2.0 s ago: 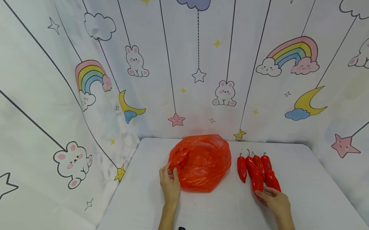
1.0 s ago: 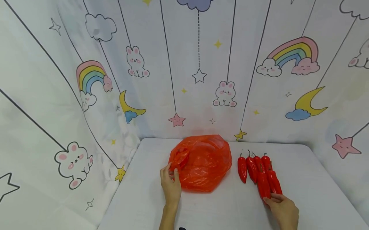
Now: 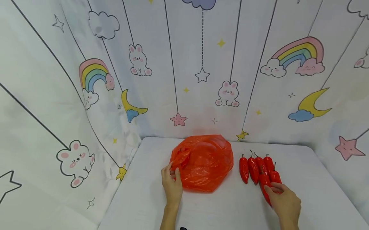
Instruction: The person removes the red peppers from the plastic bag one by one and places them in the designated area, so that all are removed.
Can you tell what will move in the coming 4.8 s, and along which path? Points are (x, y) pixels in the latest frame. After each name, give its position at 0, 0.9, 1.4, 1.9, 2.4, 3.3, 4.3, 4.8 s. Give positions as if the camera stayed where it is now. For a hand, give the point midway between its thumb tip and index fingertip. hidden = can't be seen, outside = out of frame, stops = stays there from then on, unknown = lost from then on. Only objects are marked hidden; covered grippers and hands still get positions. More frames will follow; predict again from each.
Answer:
red pepper: (182, 157) (182, 157) (182, 157) (182, 157) (182, 157) (183, 158) (187, 161) (190, 161)
right hand: (272, 187) (226, 164) (204, 161) (193, 162) (190, 162) (188, 164) (192, 169) (194, 170)

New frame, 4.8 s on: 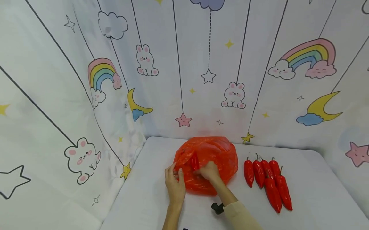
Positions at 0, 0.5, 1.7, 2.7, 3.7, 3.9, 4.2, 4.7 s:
red pepper: (194, 162) (199, 161) (209, 160) (221, 164) (236, 170) (239, 172) (243, 175) (249, 178)
right hand: (198, 172) (201, 172) (210, 173) (224, 177) (237, 184) (240, 186) (243, 189) (250, 195)

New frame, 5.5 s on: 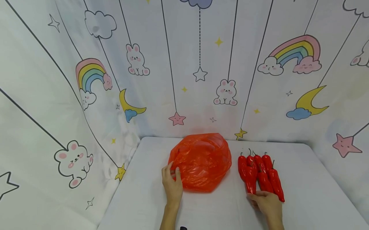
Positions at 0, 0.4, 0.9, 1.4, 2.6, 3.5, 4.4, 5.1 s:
right hand: (253, 195) (256, 197) (256, 200) (258, 192) (214, 167) (195, 161) (184, 162) (185, 163)

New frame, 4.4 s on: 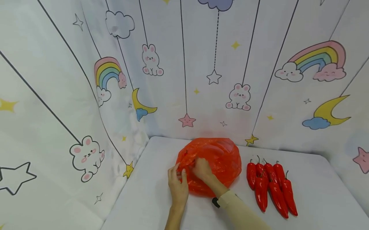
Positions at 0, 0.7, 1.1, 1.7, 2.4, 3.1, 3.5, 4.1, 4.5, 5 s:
red pepper: hidden hidden hidden hidden (192, 159) (196, 160) (199, 160) (204, 160) (211, 161) (214, 162)
right hand: (192, 165) (192, 165) (193, 168) (192, 165) (193, 163) (197, 164) (200, 164) (206, 164) (214, 164) (217, 166)

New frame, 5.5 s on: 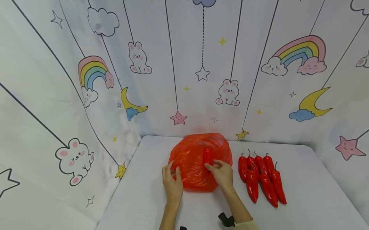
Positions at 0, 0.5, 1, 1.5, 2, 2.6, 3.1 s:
red pepper: (208, 160) (211, 162) (218, 165) (229, 171) (240, 177) (245, 183) (247, 186)
right hand: (211, 163) (215, 165) (221, 168) (232, 173) (244, 181) (249, 188) (250, 194)

